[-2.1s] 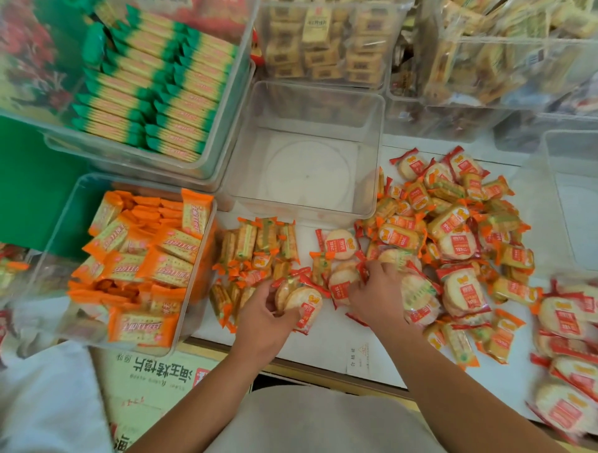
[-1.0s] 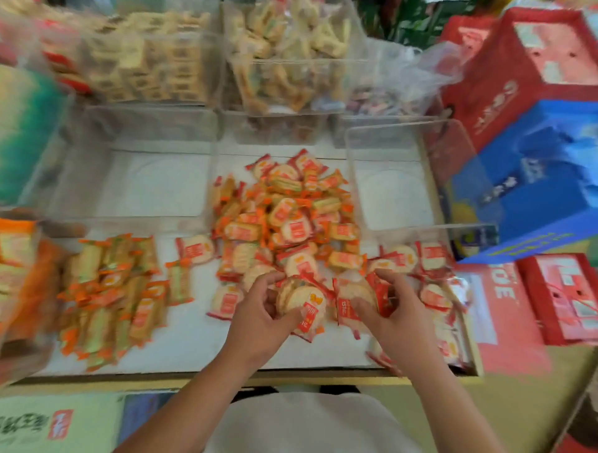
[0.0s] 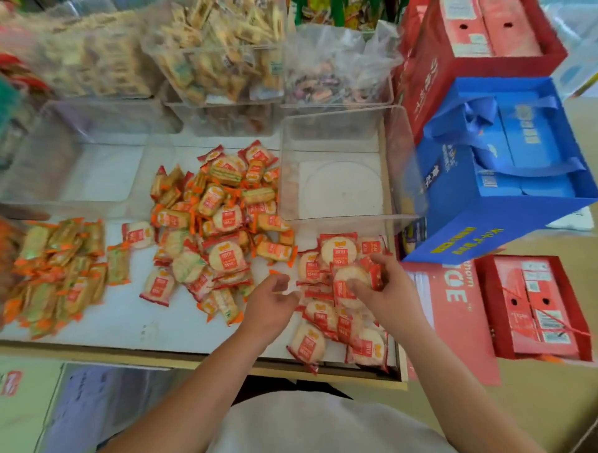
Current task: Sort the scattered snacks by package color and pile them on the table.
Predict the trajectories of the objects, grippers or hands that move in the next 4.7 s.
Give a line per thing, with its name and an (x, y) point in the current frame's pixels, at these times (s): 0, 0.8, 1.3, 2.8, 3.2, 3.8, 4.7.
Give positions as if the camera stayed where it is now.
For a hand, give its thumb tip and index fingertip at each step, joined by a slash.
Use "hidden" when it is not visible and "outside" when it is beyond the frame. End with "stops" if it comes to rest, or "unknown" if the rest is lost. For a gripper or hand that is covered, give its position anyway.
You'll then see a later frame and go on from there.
round rice cracker pack with green print: (189, 266) (189, 266) (189, 264) (273, 299) (321, 292) (311, 304) (311, 304)
red-wrapped round rice cracker packs: (227, 257) (227, 257) (225, 254) (336, 306) (379, 323) (372, 247) (360, 247)
left hand: (298, 290)/(290, 279) (211, 312)/(209, 304) (187, 269)/(169, 247) (272, 289)/(257, 274) (316, 300)/(306, 287) (304, 280)/(295, 262) (297, 317)/(291, 290)
right hand: (352, 283)/(370, 255) (268, 289)/(270, 274) (211, 256)/(238, 243) (332, 312)/(343, 287) (376, 336)/(388, 313) (373, 240)/(388, 240) (360, 273)/(374, 256)

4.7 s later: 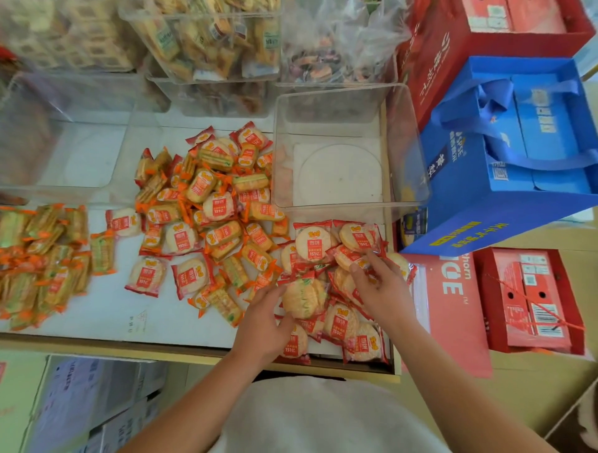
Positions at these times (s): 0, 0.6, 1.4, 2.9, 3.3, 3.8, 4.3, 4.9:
orange-wrapped oblong snack pack: (226, 306) (226, 306) hidden (156, 319) (146, 315) (137, 314) (116, 305) (69, 225)
bunch of orange-wrapped snack packs: hidden hidden hidden (240, 288) (211, 302) (200, 298) (194, 302) (109, 293)
left hand: (290, 311)/(284, 283) (275, 322)/(268, 297) (197, 341)/(224, 306) (143, 334)/(139, 322) (132, 332)/(125, 319) (120, 331)/(113, 318) (93, 321)/(86, 308) (26, 255)/(11, 239)
right hand: (356, 267)/(370, 249) (360, 282)/(379, 264) (223, 281)/(242, 255) (243, 307)/(247, 273) (215, 313)/(225, 292) (193, 305)/(210, 283) (190, 321)/(205, 289) (100, 312)/(123, 270)

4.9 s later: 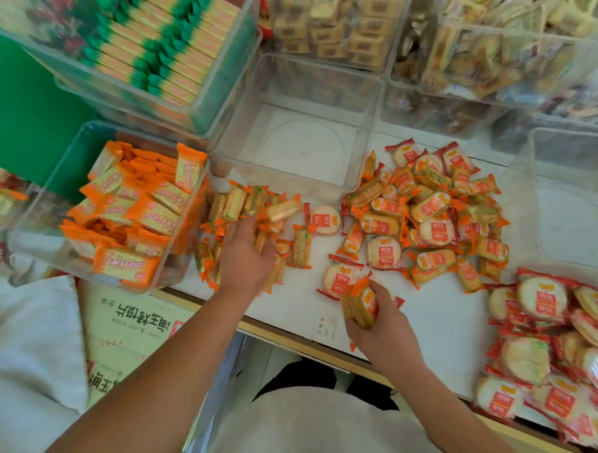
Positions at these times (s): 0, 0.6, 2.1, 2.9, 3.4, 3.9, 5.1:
orange-wrapped oblong snack pack: (280, 211) (304, 210) stops
bunch of orange-wrapped snack packs: (361, 304) (287, 294) (288, 286) stops
red-wrapped round rice cracker: (323, 219) (323, 219) (339, 247) (338, 234) (342, 275) (416, 305) hidden
red-wrapped round rice cracker: (341, 278) (341, 278) (341, 278) (341, 278) (352, 303) (423, 319) (566, 321)
red-wrapped round rice cracker: (379, 294) (379, 294) (383, 298) (397, 312) (453, 343) (575, 398) (579, 383)
left hand: (271, 240)/(255, 219) (268, 337)/(263, 315) (309, 265)/(325, 254) (335, 244)/(326, 236) (351, 305)/(342, 284) (440, 329)/(417, 293) (512, 368)/(494, 340)
right hand: (347, 320)/(366, 280) (285, 305)/(291, 292) (374, 321)/(384, 306) (408, 307)/(414, 299) (466, 341)/(478, 332) (597, 405)/outside (588, 390)/outside

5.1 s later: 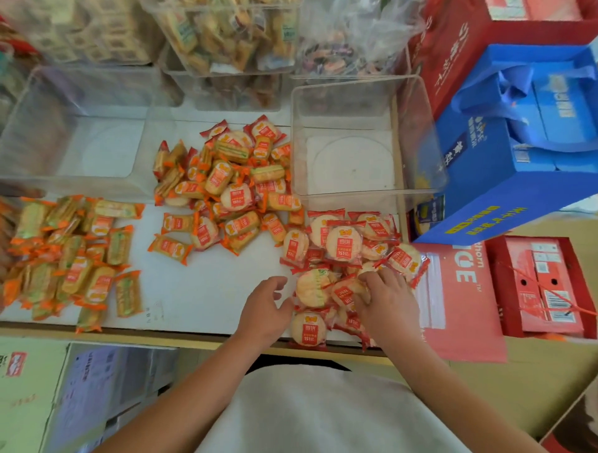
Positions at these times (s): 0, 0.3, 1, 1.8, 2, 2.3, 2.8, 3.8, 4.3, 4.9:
bunch of orange-wrapped snack packs: hidden hidden hidden hidden (231, 242) (231, 242) (231, 242) (232, 251) (229, 260) (171, 267)
bunch of orange-wrapped snack packs: hidden hidden hidden hidden hidden hidden (279, 225) (280, 229) (284, 231) (192, 259)
left hand: (294, 298)/(286, 279) (287, 301)/(278, 282) (239, 271)/(232, 251) (178, 255)/(184, 218) (165, 264)/(180, 222) (162, 271)/(173, 235) (164, 268)/(158, 235) (224, 256)/(213, 235) (215, 261)/(211, 238) (131, 258)/(126, 256)
right hand: (357, 297)/(364, 280) (355, 297)/(369, 278) (256, 263)/(265, 246) (226, 226)/(254, 225) (230, 233)/(252, 227) (267, 221)/(288, 218) (272, 230)/(275, 211) (270, 235)/(277, 218) (286, 240)/(283, 222) (161, 251)/(172, 255)

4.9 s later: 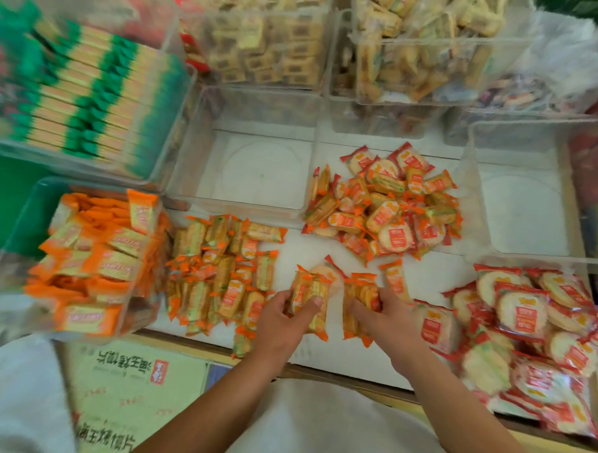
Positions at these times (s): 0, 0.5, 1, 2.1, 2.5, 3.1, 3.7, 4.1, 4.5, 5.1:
bunch of orange-wrapped snack packs: (309, 297) (237, 236) (236, 230) (236, 230) (236, 230) (236, 230) hidden hidden hidden hidden
bunch of orange-wrapped snack packs: (361, 304) (295, 287) (244, 251) (246, 261) stops
orange-wrapped oblong snack pack: hidden (362, 292) (362, 292) (362, 292) (365, 290) (294, 297) (204, 267) stops
orange-wrapped oblong snack pack: (395, 279) (395, 279) (395, 279) (395, 279) (396, 282) (366, 290) (267, 244) stops
red-wrapped round rice cracker: (328, 275) (328, 275) (328, 275) (328, 275) (328, 275) (328, 275) (328, 275) (329, 280) (390, 316) (437, 333)
left hand: (317, 302)/(311, 298) (223, 245)/(202, 240) (197, 292)/(189, 277) (320, 302)/(309, 293) (373, 305)/(356, 288) (302, 311)/(280, 291) (200, 285)/(187, 261) (262, 305)/(269, 283) (311, 322)/(318, 297) (387, 335)/(383, 314)
right hand: (350, 299)/(358, 304) (277, 282)/(286, 286) (222, 250)/(238, 246) (414, 330)/(422, 315) (403, 292)/(407, 284) (358, 308)/(369, 304) (257, 254)/(268, 249) (302, 303)/(310, 287) (350, 328)/(369, 321) (432, 345)/(428, 345)

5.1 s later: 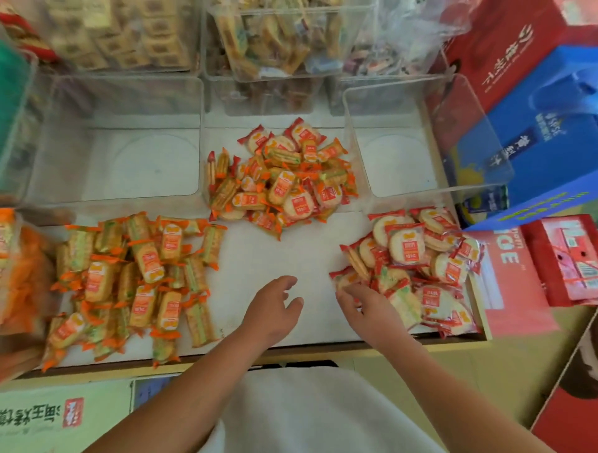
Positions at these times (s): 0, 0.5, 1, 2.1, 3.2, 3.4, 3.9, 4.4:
red-wrapped round rice cracker: (349, 283) (339, 267) stops
bunch of orange-wrapped snack packs: hidden hidden hidden (260, 180) (208, 264) (139, 290) (33, 231) (65, 249)
bunch of orange-wrapped snack packs: hidden hidden hidden (287, 169) (262, 245) (222, 277) (154, 281) (103, 227)
left hand: (300, 295)/(296, 277) (276, 249)/(270, 238) (242, 208)/(231, 178) (268, 192)/(249, 187) (217, 276)/(196, 260) (148, 294)/(125, 283) (52, 244)/(27, 227) (52, 287)/(34, 265)
right hand: (339, 292)/(340, 295) (309, 226)/(308, 228) (322, 197)/(319, 177) (288, 177)/(288, 157) (251, 259)/(259, 250) (214, 290)/(221, 282) (142, 292)/(159, 282) (79, 234)/(113, 228)

